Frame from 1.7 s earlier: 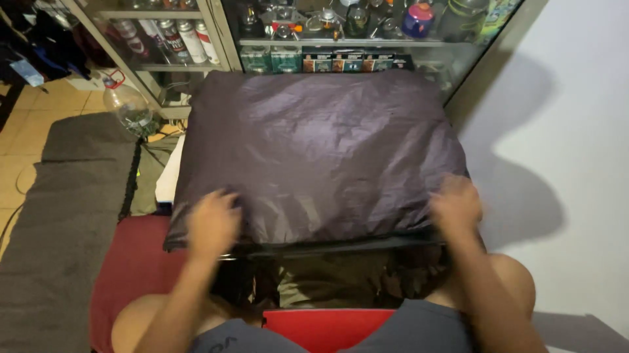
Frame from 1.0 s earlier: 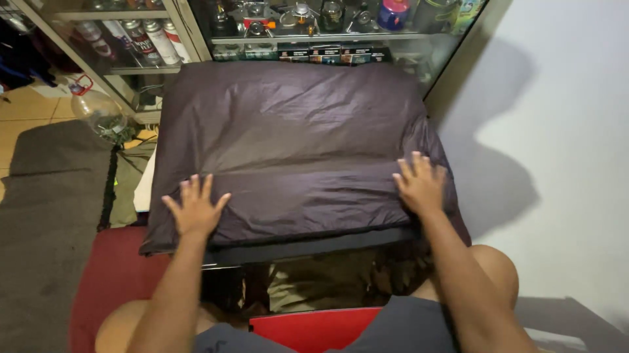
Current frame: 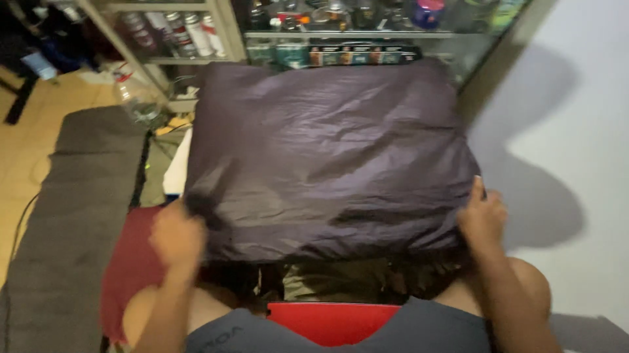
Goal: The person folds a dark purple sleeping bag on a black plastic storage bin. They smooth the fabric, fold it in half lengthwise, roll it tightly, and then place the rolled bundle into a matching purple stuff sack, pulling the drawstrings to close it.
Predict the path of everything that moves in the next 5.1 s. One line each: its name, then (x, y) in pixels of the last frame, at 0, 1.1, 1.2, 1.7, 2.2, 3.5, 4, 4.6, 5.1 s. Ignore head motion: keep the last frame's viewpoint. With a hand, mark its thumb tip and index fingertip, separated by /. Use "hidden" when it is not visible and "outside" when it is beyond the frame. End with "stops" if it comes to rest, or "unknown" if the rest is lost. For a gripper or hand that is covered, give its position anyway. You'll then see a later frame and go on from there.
dark purple sleeping bag: (329, 160) (327, 156) (328, 159) (331, 207) (331, 216) (330, 181) (332, 176) (324, 162) (319, 160)
left hand: (195, 217)/(187, 209) (190, 214)/(175, 225) (183, 210)/(168, 219) (165, 280)/(140, 300) unknown
right hand: (467, 209)/(481, 179) (476, 195)/(488, 185) (483, 195)/(491, 176) (521, 251)/(509, 237) (507, 257)/(507, 244) (436, 124)/(430, 86) (447, 96)/(465, 90) (443, 73)/(459, 73) (371, 116)/(381, 101)

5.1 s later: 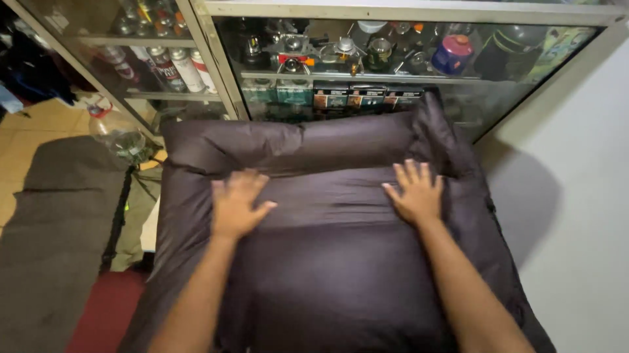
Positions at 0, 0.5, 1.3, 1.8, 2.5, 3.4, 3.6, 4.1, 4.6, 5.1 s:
dark purple sleeping bag: (324, 235) (320, 234) (328, 257) (331, 269) (327, 273) (328, 274) (328, 275) (335, 271) (335, 272) (342, 269)
left hand: (271, 200)/(265, 174) (237, 203)/(226, 183) (329, 301)/(327, 268) (222, 308)/(208, 283) outside outside/(111, 349) outside/(127, 351) outside outside outside/(277, 350)
right hand: (389, 183)/(400, 163) (461, 189)/(478, 176) (359, 286)/(360, 256) (432, 298)/(444, 273) (517, 332)/(514, 327) (527, 319)/(526, 299) (523, 322)/(515, 302) outside/(433, 325) outside outside/(407, 342)

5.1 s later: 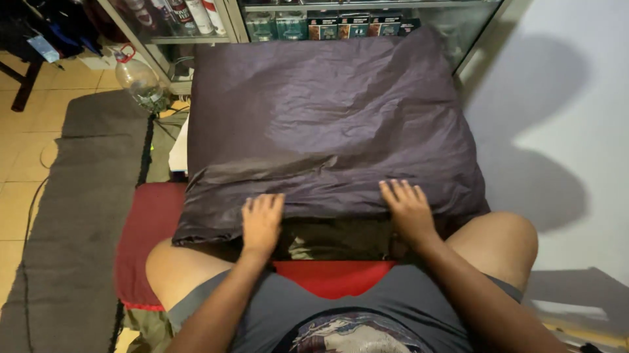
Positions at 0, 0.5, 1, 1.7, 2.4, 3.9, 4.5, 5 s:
dark purple sleeping bag: (329, 132) (325, 136) (321, 146) (315, 129) (318, 128) (318, 121) (319, 127) (319, 135)
left hand: (275, 210)/(283, 197) (190, 228)/(192, 212) (153, 223)/(159, 217) (175, 159)/(165, 168) (222, 150)/(222, 137) (325, 149)/(324, 129) (202, 161)/(174, 170) (203, 172)/(178, 160)
right hand: (393, 202)/(380, 185) (462, 202)/(452, 187) (500, 205)/(476, 195) (452, 141)/(466, 140) (425, 135)/(425, 123) (338, 150)/(338, 130) (453, 139)/(471, 142) (451, 147)/(467, 133)

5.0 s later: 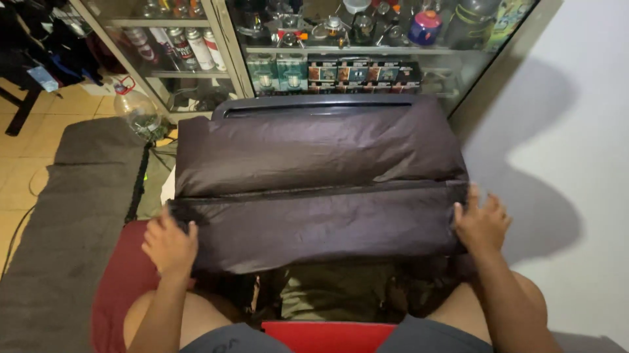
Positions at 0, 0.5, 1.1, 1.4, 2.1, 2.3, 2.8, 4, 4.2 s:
left hand: (196, 223)/(171, 212) (256, 208)/(250, 189) (327, 152)/(325, 139) (310, 148)/(305, 130) (263, 137)/(255, 124) (264, 138)/(255, 126) (253, 137)/(247, 125) (216, 134)/(226, 106) (200, 142)/(208, 134)
right hand: (455, 204)/(472, 192) (407, 201)/(411, 182) (326, 151)/(324, 135) (350, 141)/(350, 128) (408, 127)/(412, 116) (398, 122)/(402, 113) (276, 144)/(275, 127) (410, 119)/(393, 97) (420, 121)/(415, 118)

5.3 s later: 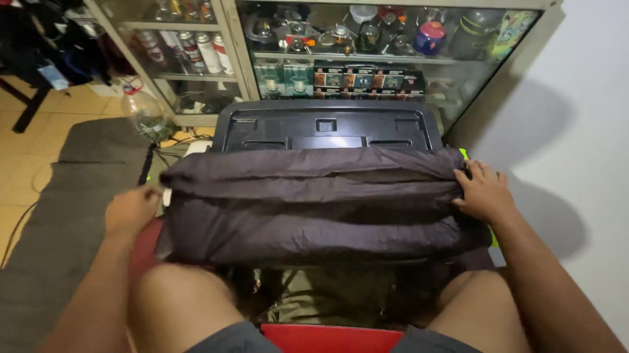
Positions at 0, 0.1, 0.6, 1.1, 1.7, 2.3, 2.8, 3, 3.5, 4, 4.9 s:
dark purple sleeping bag: (319, 204) (320, 205) (331, 205) (333, 209) (333, 207) (330, 219) (327, 218) (323, 218) (324, 217) (331, 216) (334, 217)
left hand: (155, 200)/(162, 195) (168, 192)/(167, 175) (209, 168)/(217, 162) (201, 192)/(205, 189) (207, 186)/(216, 173) (196, 205)/(203, 202) (242, 198)/(243, 191) (316, 216)/(329, 191) (319, 219)/(321, 204) (216, 196)/(220, 193) (203, 189)/(207, 184)
right hand: (455, 203)/(456, 172) (449, 201)/(454, 174) (451, 174)/(446, 168) (461, 184)/(452, 172) (444, 174)/(444, 172) (461, 195)/(450, 189) (445, 204)/(447, 200) (444, 207)/(448, 204) (408, 204)/(406, 194) (418, 206)/(410, 182) (429, 196)/(425, 192)

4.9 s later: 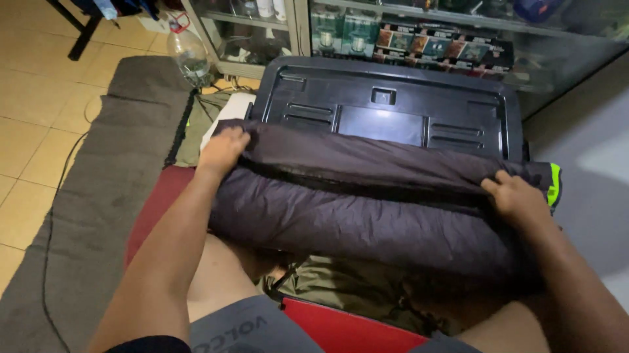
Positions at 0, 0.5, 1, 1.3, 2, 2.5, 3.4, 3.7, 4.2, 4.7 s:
dark purple sleeping bag: (374, 201) (370, 210) (371, 182) (368, 187) (366, 187) (371, 186) (366, 188) (356, 187) (357, 187) (372, 183)
left hand: (239, 145)/(243, 141) (236, 193)/(240, 166) (246, 141)/(244, 132) (241, 149)/(241, 143) (353, 179)/(367, 166) (280, 149)/(273, 128) (300, 150)/(293, 125) (295, 150)/(284, 125) (276, 150)/(268, 128) (242, 106)/(226, 101)
right hand: (491, 198)/(485, 192) (474, 238)/(485, 214) (486, 188)/(487, 182) (481, 192)/(490, 191) (462, 197)/(474, 184) (371, 194)/(379, 160) (304, 169)/(318, 135) (378, 182)/(388, 150) (482, 211)/(491, 184) (486, 229)/(491, 195)

